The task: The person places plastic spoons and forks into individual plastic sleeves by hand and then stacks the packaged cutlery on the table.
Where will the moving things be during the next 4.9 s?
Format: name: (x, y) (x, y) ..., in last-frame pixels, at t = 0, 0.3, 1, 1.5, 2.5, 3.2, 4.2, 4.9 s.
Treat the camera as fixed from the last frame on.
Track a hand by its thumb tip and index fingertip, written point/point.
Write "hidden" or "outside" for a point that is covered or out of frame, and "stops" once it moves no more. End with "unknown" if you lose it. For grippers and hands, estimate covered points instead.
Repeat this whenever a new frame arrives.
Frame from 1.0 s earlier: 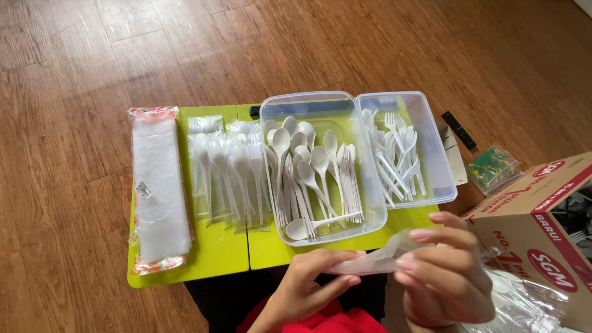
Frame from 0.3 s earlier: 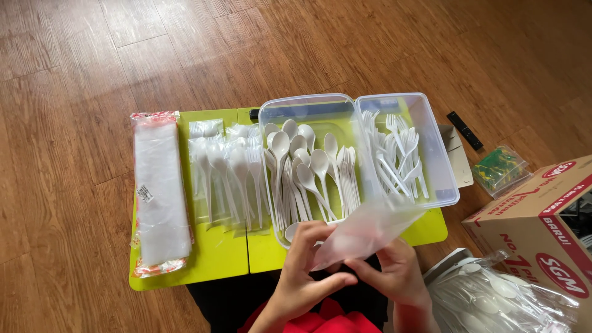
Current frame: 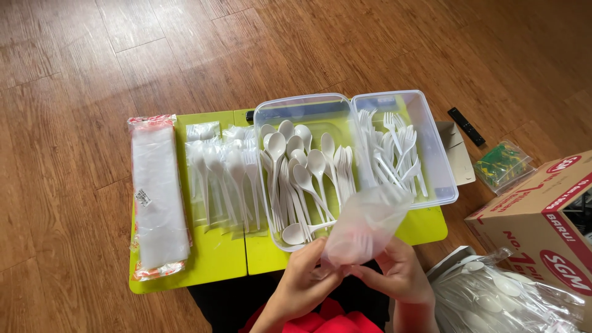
clear plastic sleeve with white spoon and fork: (363, 231) (381, 233) (373, 242) (366, 241) (355, 244) (337, 244) (338, 241) (337, 261)
left hand: (345, 265)/(332, 267) (359, 275)/(353, 256) (350, 264)/(340, 259) (351, 275)/(341, 258) (346, 268)/(343, 260) (328, 258)/(328, 268) (329, 261)/(333, 242) (329, 272)/(327, 255)
right hand: (353, 272)/(353, 250) (366, 259)/(372, 239) (364, 264)/(359, 253) (355, 266)/(359, 252) (350, 269)/(349, 257) (353, 265)/(376, 237) (350, 254)/(347, 236) (355, 268)/(349, 257)

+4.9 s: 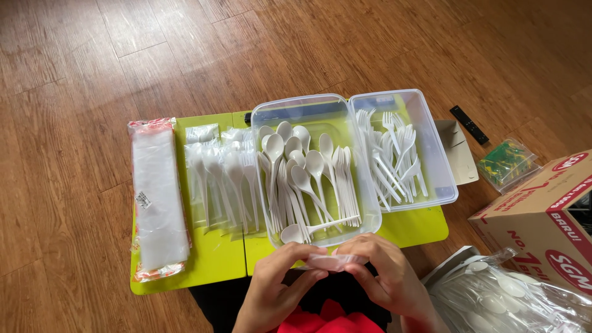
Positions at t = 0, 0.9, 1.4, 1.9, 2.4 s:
clear plastic sleeve with white spoon and fork: (333, 262) (320, 250) (211, 207) (234, 174) (237, 170)
left hand: (325, 272)/(323, 256) (308, 259)/(306, 255) (201, 219)/(192, 214) (226, 166)/(219, 157) (256, 194)/(253, 165)
right hand: (351, 269)/(345, 257) (346, 226)/(349, 228) (317, 206)/(318, 211) (312, 206)/(317, 211) (312, 209)/(318, 212)

